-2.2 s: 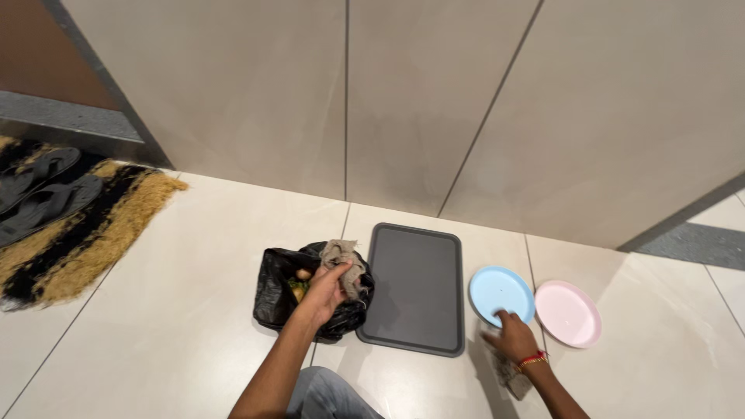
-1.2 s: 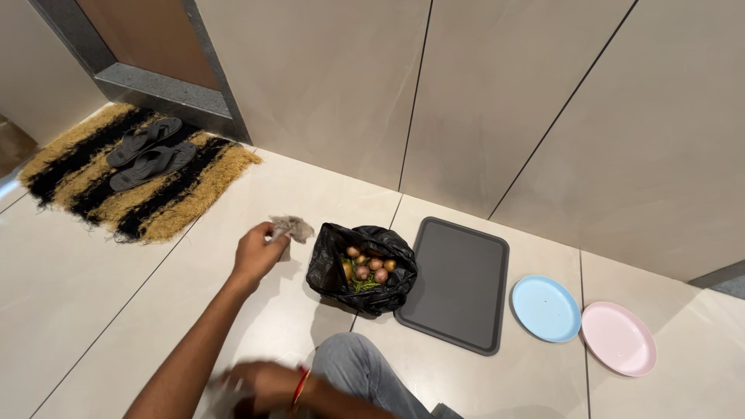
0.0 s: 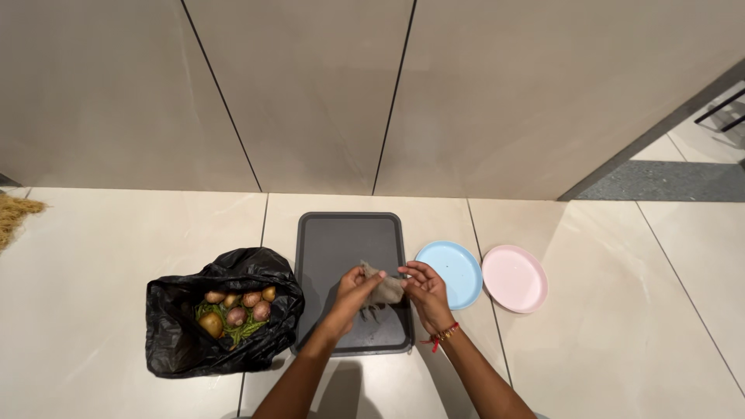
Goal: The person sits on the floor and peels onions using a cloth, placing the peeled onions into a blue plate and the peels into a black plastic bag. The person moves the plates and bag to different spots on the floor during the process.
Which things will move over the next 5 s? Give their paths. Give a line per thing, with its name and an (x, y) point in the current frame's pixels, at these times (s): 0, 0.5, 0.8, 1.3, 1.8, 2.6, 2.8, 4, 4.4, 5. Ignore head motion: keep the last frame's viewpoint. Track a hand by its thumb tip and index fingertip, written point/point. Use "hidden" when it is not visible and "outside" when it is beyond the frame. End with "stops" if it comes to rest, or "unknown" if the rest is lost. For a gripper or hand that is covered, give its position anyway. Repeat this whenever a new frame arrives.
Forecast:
grey-beige cloth rag: (385, 286) (397, 272) (401, 283) (398, 279) (402, 284) (445, 300) (449, 303) (421, 320) (476, 244) (454, 237)
small red onion: (261, 311) (261, 311) (261, 311) (261, 311) (261, 311) (261, 311) (261, 311) hidden (281, 231) (373, 244)
left hand: (379, 277)/(376, 276) (388, 285)/(393, 268) (393, 279)/(389, 270) (399, 280)/(384, 251) (399, 287)/(394, 280) (361, 315)/(350, 273) (368, 311)/(354, 276) (273, 300)/(265, 290) (294, 234)/(284, 229) (386, 247)/(379, 235)
right hand: (405, 283)/(407, 266) (411, 288)/(408, 272) (414, 283)/(409, 277) (417, 280)/(417, 265) (404, 290)/(405, 284) (452, 312)/(452, 301) (451, 313)/(457, 304) (432, 324)/(433, 310) (483, 253)/(480, 235) (457, 244)/(464, 232)

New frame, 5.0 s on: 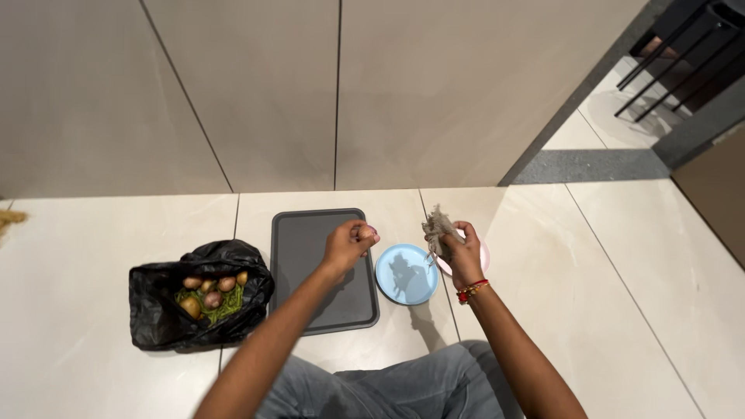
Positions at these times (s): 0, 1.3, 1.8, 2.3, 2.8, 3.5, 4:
grey-beige cloth rag: (439, 230) (394, 255) (400, 260) (394, 253) (391, 260) (386, 256) (397, 261)
small red onion: (367, 233) (393, 268) (388, 264) (388, 263) (381, 262) (379, 263) (387, 264)
left hand: (378, 238)/(371, 229) (386, 269)/(383, 256) (396, 268)/(391, 256) (395, 269)/(387, 251) (390, 267)/(382, 255) (389, 269)/(381, 250) (394, 272)/(385, 254)
right hand: (442, 236)/(448, 226) (404, 263)/(395, 248) (407, 260)/(402, 251) (401, 259)/(394, 249) (397, 265)/(392, 254) (400, 268)/(391, 257) (402, 266)/(396, 253)

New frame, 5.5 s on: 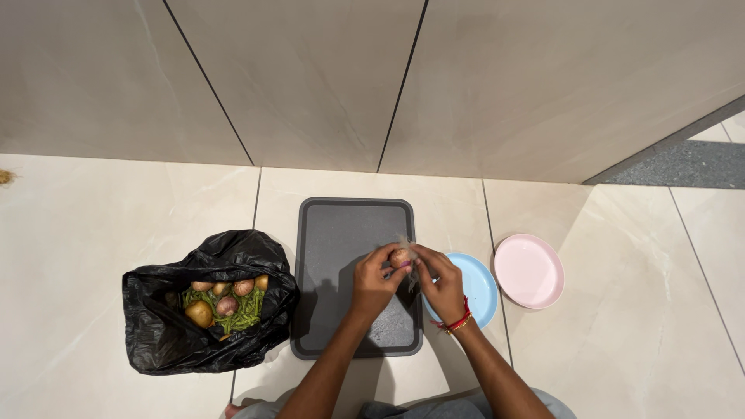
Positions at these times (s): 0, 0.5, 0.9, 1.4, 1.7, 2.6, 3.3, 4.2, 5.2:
grey-beige cloth rag: (410, 254) (410, 250) (407, 250) (401, 250) (409, 253) (394, 257) (393, 256) (404, 256) (406, 257)
small red onion: (399, 258) (401, 258) (400, 260) (394, 259) (398, 260) (386, 251) (385, 252) (392, 251) (398, 261)
left hand: (408, 267)/(400, 245) (408, 267)/(400, 245) (409, 268)/(400, 246) (403, 265)/(396, 241) (408, 268)/(400, 247) (384, 246)/(394, 251) (384, 247)/(395, 257) (395, 255)/(389, 243) (407, 260)/(403, 254)
right hand: (419, 263)/(411, 249) (420, 266)/(412, 249) (420, 265)/(412, 252) (416, 270)/(405, 258) (416, 267)/(410, 251) (405, 276)/(396, 260) (405, 275)/(393, 263) (408, 266)/(404, 252) (413, 264)/(408, 247)

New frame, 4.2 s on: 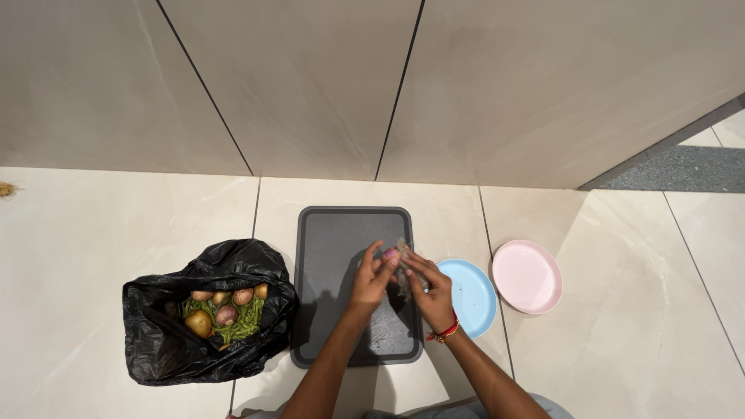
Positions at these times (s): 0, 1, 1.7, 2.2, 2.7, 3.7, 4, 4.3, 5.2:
left hand: (394, 260)/(388, 248) (407, 266)/(402, 259) (397, 264)/(395, 252) (406, 268)/(394, 249) (406, 269)/(392, 250) (408, 275)/(392, 256) (409, 274)/(391, 254) (409, 274)/(392, 252) (401, 274)/(389, 253)

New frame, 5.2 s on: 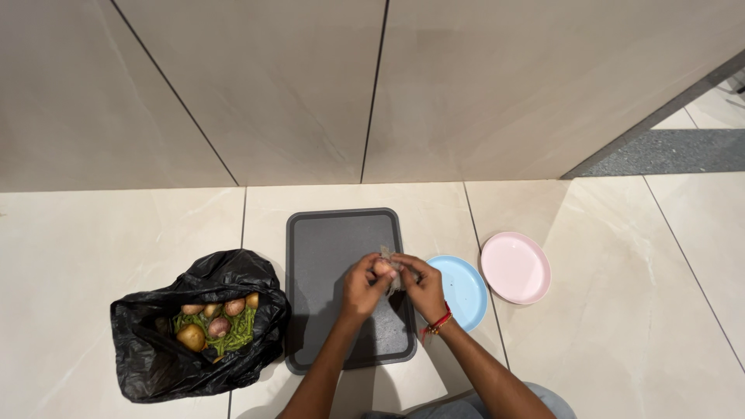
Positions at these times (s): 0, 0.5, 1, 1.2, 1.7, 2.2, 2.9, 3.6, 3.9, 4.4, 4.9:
grey-beige cloth rag: (392, 269) (470, 283) (505, 295) (503, 296) (464, 306) (473, 309) (408, 302) (420, 299) (428, 300) (448, 297) (521, 309)
small red onion: (382, 268) (349, 270) hidden hidden hidden hidden hidden hidden hidden hidden hidden
black plastic bag of vegetables: (200, 328) (200, 328) (200, 328) (200, 328) (200, 328) (200, 328) (205, 302) (232, 297) (228, 292) (220, 285) (287, 262)
dark grey tray: (348, 289) (348, 289) (348, 289) (348, 289) (348, 289) (348, 289) (348, 289) (344, 279) (353, 276) (382, 266) (477, 260)
pink plate: (516, 268) (516, 268) (503, 250) (504, 250) (432, 276) (435, 278) (370, 270) (373, 278) (377, 278) (404, 272) (493, 271)
left hand: (394, 275)/(381, 255) (353, 272)/(354, 266) (304, 274)/(288, 271) (294, 277)/(284, 272) (269, 277)/(249, 277) (281, 296)/(229, 275) (229, 283)/(155, 288) (300, 295)/(258, 284) (266, 286)/(261, 290) (267, 270)/(249, 286) (265, 237)/(256, 231)
right hand: (402, 268)/(392, 258) (471, 266)/(470, 268) (516, 274)/(516, 283) (518, 275)/(519, 284) (466, 279)/(470, 282) (470, 279)/(474, 274) (410, 273)/(418, 268) (407, 276)/(408, 274) (410, 276)/(410, 269) (432, 274)/(433, 267) (512, 280)/(514, 272)

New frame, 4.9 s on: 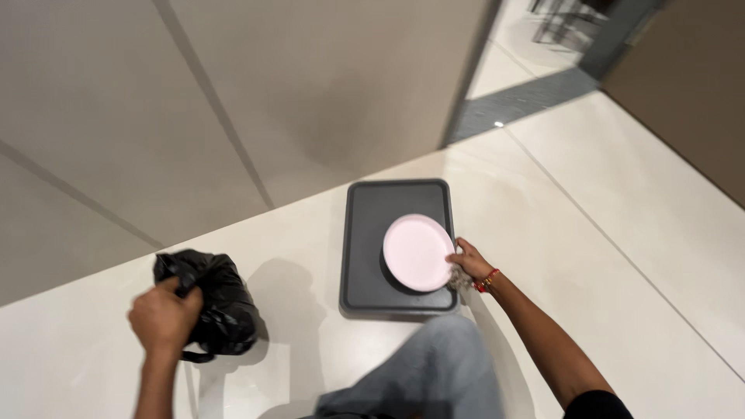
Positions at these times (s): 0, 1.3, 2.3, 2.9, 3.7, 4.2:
grey-beige cloth rag: (461, 279) (700, 387) outside outside (579, 331) (620, 336)
black plastic bag of vegetables: (209, 303) (581, 208) (547, 243) (538, 259) (501, 200) (501, 200)
dark grey tray: (398, 247) (688, 305) (611, 356) (621, 369) stops
pink plate: (419, 253) (713, 326) (636, 381) (660, 383) (559, 271) (559, 271)
left hand: (196, 290)/(186, 286) (545, 191)/(543, 181) (527, 244)/(527, 239) (537, 240)/(529, 227) (521, 179)/(509, 168) (566, 302)/(571, 288)
right hand: (446, 257)/(447, 249) (706, 361)/(712, 358) outside outside (607, 317)/(599, 320) (617, 344)/(628, 333)

